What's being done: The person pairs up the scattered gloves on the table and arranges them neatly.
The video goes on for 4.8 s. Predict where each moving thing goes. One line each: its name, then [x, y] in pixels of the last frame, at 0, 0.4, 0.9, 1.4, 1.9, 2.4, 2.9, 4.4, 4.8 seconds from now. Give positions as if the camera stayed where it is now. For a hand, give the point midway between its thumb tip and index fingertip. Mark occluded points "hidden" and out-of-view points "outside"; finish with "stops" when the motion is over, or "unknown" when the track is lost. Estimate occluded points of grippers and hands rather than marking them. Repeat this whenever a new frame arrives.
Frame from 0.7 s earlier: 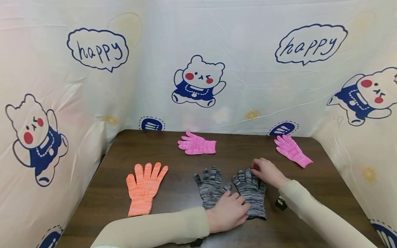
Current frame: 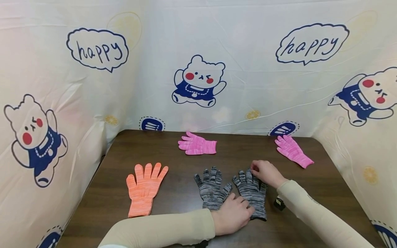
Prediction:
gray striped knit glove: [252, 194] [252, 194] [252, 193] [252, 188] [244, 187] [236, 188] [227, 190] [214, 190] [213, 189]
left hand: [245, 216] [245, 217] [245, 215] [242, 210] [235, 208] [224, 210] [214, 212] [199, 214] [199, 212]
right hand: [245, 172] [245, 171] [248, 169] [249, 163] [241, 161] [232, 163] [224, 164] [210, 166] [210, 164]

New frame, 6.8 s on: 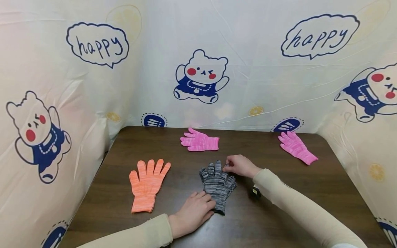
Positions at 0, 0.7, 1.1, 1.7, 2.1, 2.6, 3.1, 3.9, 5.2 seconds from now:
right hand: [220, 169] [230, 183] [228, 182] [230, 180] [227, 176] [218, 169] [223, 169] [212, 165] [214, 165]

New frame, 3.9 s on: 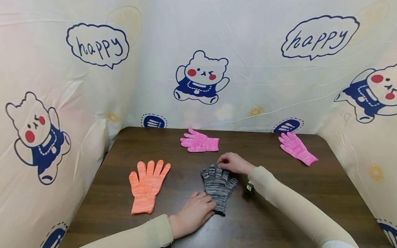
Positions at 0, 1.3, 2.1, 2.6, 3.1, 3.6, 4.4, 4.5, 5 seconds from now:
left hand: [209, 213] [208, 213] [209, 213] [209, 213] [209, 212] [209, 212] [208, 196] [207, 189] [205, 169]
right hand: [212, 166] [214, 165] [222, 170] [223, 182] [225, 177] [220, 188] [218, 201] stops

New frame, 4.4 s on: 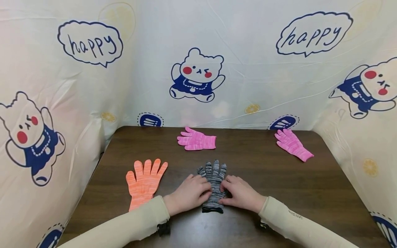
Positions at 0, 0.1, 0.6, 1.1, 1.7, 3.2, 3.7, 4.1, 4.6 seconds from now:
left hand: [205, 194] [205, 187] [202, 167] [202, 165] [202, 163] [194, 167] [204, 189] [203, 199] [206, 197]

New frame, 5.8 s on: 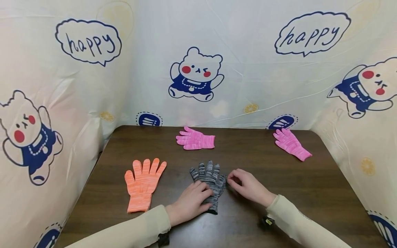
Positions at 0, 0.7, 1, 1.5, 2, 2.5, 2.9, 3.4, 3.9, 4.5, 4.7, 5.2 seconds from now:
gray striped knit glove: [209, 186] [198, 187] [193, 186] [186, 185] stops
gray striped knit glove: [209, 188] [198, 189] [193, 188] [187, 187] [187, 186] [187, 186] hidden hidden hidden hidden hidden hidden
pink knit glove: [195, 140] [195, 140] [195, 140] [195, 140] [195, 140] [195, 140] [195, 140] [195, 140] [197, 140] [198, 141] [201, 144] [210, 151]
left hand: [208, 201] [196, 202] [191, 202] [183, 200] stops
right hand: [222, 182] [222, 184] [222, 184] [220, 184] [216, 181] [208, 162] [200, 148] [195, 139] unknown

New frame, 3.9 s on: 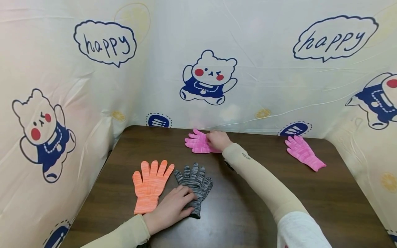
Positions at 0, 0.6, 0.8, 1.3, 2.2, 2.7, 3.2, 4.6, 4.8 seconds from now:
pink knit glove: [206, 144] [207, 145] [210, 147] [219, 156] [238, 176] [239, 189] [238, 195] [233, 194] [234, 193]

